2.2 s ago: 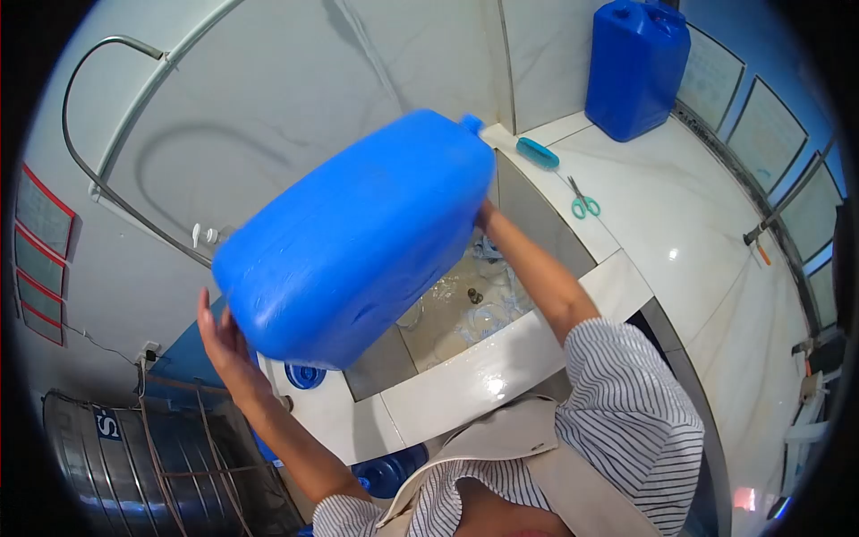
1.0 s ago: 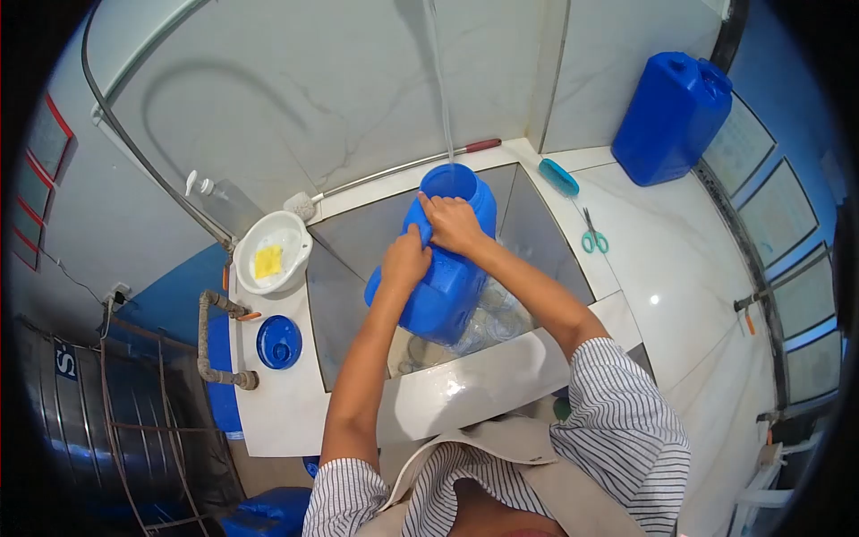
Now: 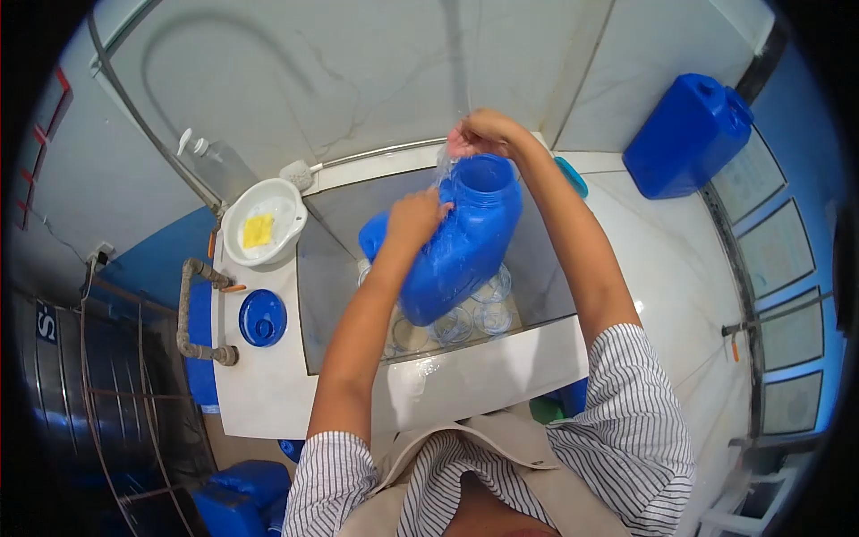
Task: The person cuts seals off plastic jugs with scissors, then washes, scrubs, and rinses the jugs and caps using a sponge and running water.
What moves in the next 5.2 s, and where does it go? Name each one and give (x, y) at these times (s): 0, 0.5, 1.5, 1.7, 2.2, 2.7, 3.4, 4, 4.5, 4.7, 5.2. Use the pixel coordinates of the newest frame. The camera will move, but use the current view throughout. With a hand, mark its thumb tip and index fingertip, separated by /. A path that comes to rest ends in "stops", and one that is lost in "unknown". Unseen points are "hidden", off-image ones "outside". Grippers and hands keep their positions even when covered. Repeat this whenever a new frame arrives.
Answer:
blue plastic jug: (454, 244) (473, 231) (389, 199) (388, 235) (344, 237) (321, 231) (335, 196) hidden hidden hidden hidden
left hand: (448, 207)/(430, 199) (482, 186)/(467, 174) (301, 277)/(327, 270) (296, 318)/(323, 308) (248, 335)/(274, 322) (219, 334)/(244, 318) (225, 306)/(246, 292) (203, 240)/(208, 229) (262, 253)/(266, 251) (240, 247)/(238, 240) (203, 271)/(209, 270)
right hand: (457, 137)/(449, 144) (459, 130)/(452, 136) (423, 59)/(439, 32) (439, 84)/(445, 73) (424, 77)/(450, 75) (425, 87)/(452, 87) (431, 72)/(455, 75) unknown

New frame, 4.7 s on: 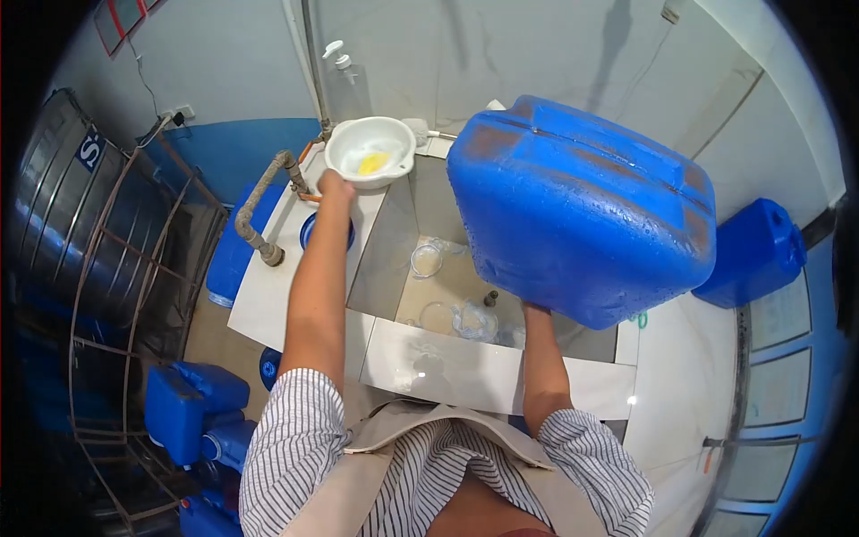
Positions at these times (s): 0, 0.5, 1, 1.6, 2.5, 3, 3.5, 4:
blue plastic jug: hidden hidden hidden hidden (553, 178) (558, 195) (533, 267) (483, 250)
left hand: (338, 166)/(336, 159) (291, 169)/(297, 171) (291, 170)/(291, 166) (295, 176)/(284, 164) (393, 172)/(404, 165) (351, 184)/(383, 167) (536, 252)/(533, 235) (414, 245)/(413, 225)

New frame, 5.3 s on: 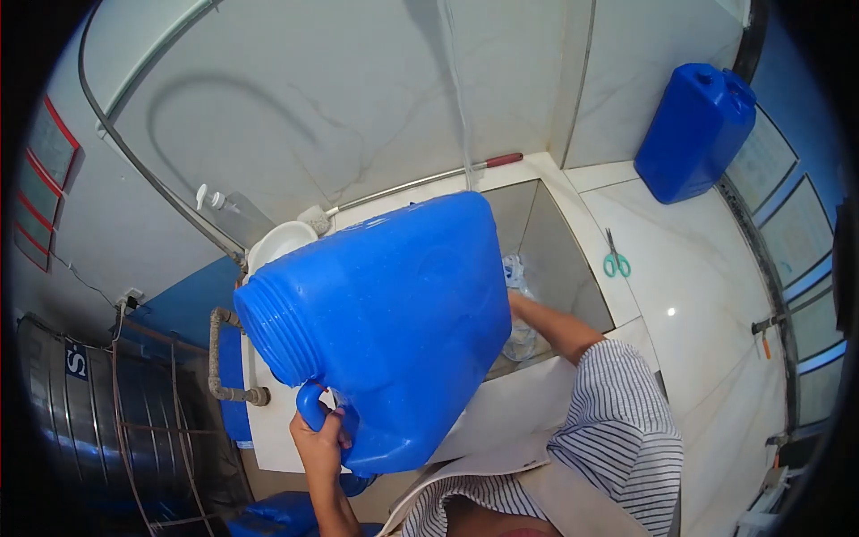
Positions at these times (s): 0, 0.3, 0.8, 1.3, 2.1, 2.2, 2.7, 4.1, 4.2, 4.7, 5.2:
blue plastic jug: (387, 329) (385, 325) (384, 327) (381, 326) (463, 315) (476, 315) (519, 319) (519, 319) (524, 320) stops
teal scrub brush: hidden (482, 189) hidden hidden (600, 245) (600, 255) (607, 253) stops
small blue cap: (290, 368) (290, 368) (290, 368) (290, 368) (290, 368) (290, 368) (290, 368) (443, 288) (444, 311) (468, 340) (472, 341)
left hand: (336, 409)/(332, 403) (336, 408)/(333, 402) (337, 414)/(333, 414) (329, 416)/(324, 417) (450, 343)/(442, 328) (465, 344)/(461, 331) (339, 343)/(334, 329) (444, 288)/(452, 282) (445, 317)/(449, 309) (479, 343)/(458, 354) (477, 347)/(457, 346)
right hand: (478, 219)/(463, 228) (486, 199)/(471, 205) (488, 253)/(484, 260) (466, 233)/(455, 238) (608, 247)/(611, 232) (609, 230)/(613, 216) (459, 201)/(455, 207) (475, 236)/(478, 240) (479, 259)/(479, 258) (484, 277)/(479, 272) (482, 279)/(479, 275)

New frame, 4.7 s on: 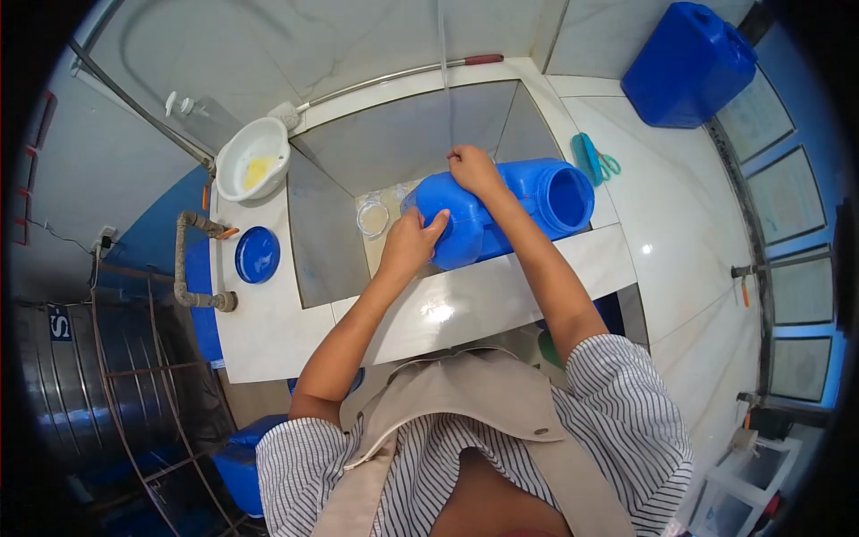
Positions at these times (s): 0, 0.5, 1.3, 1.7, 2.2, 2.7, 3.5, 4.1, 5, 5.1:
blue plastic jug: (497, 212) (499, 211) (498, 211) (502, 211) (494, 210) (488, 213) (488, 213) (488, 210) (351, 219) (350, 212)
large blue lid: (256, 255) (256, 255) (256, 255) (256, 255) (256, 255) (282, 250) (462, 101) (438, 83) (437, 59) (425, 61)
small blue cap: (436, 219) (441, 221) (443, 220) (441, 220) (439, 226) (439, 226) (439, 226) (433, 224) (312, 221) (295, 221)
left hand: (448, 218)/(425, 232) (446, 222)/(425, 223) (445, 240)/(431, 227) (454, 226)/(439, 200) (403, 208)/(384, 189) (310, 224)/(294, 220) (459, 79)/(462, 82) (515, 215)/(508, 202) (289, 208)/(273, 213) (285, 206)/(270, 211)
right hand: (455, 158)/(451, 155) (453, 160)/(450, 158) (452, 159)/(451, 159) (452, 159)/(450, 159) (447, 161)/(445, 162) (432, 66)/(429, 72) (454, 70)/(451, 69) (447, 116)/(442, 113) (445, 97)/(428, 88) (437, 99)/(425, 92)

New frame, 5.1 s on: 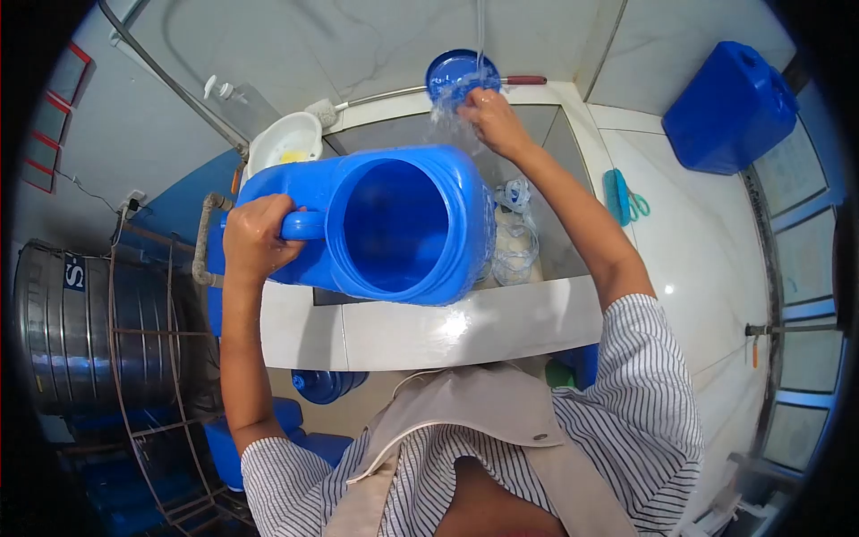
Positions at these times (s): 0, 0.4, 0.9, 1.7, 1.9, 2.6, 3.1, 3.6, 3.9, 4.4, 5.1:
blue plastic jug: (369, 224) (381, 232) (400, 214) (470, 211) (476, 211) (668, 69) (692, 92) (670, 99) stops
blue plastic jug with sealed lid: hidden hidden hidden hidden hidden hidden hidden hidden (335, 515) (342, 502) (331, 495)
large blue lid: (462, 79) (465, 110) (478, 102) (534, 165) (539, 168) hidden (792, 87) (765, 72) stops
small blue cap: (313, 226) (244, 219) (281, 226) (382, 219) (390, 213) outside (693, 2) (677, 6) stops
left hand: (304, 214)/(288, 216) (317, 214)/(304, 219) (354, 209)/(343, 203) (467, 197)/(459, 187) (477, 193)/(468, 185) outside (702, 56)/(713, 29) (562, 133)/(561, 100) (325, 311)/(325, 290) (335, 495)/(336, 496) (334, 495)/(332, 496)
right hand: (471, 119)/(460, 111) (460, 111)/(456, 110) (486, 141)/(478, 134) (492, 181)/(495, 146) (504, 154)/(525, 133) (590, 167)/(624, 127) (643, 132)/(655, 104) (636, 156)/(651, 131) (392, 283)/(374, 266) (240, 386)/(235, 366) (247, 377)/(250, 351)

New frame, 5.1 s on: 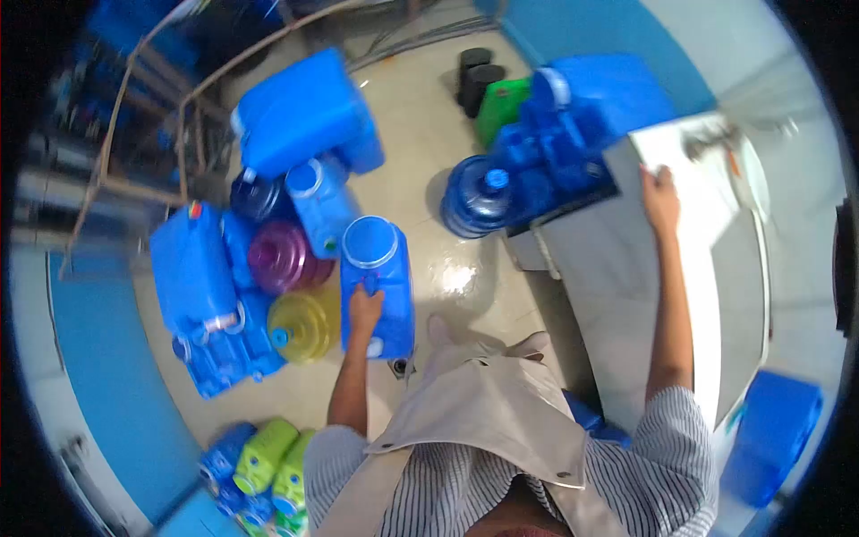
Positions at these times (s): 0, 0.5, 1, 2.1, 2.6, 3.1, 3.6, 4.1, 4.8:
blue plastic jug with sealed lid: (376, 289) (835, 305) (798, 374) (752, 381) (751, 385) (767, 387) stops
green-handled scissors: (733, 425) (733, 425) (733, 424) (772, 361) (771, 360) (773, 363) (775, 361) (783, 354) (783, 342)
small white cap: (374, 348) hidden hidden (754, 349) (761, 356) (771, 327) (775, 326) stops
right hand: (643, 168)/(661, 170) (743, 272)/(739, 261) (737, 425)/(736, 425) (769, 364)/(767, 368) (767, 363)/(766, 367) (776, 362)/(766, 365) (779, 362)/(769, 366) (784, 350)/(784, 353) (781, 337)/(783, 337)

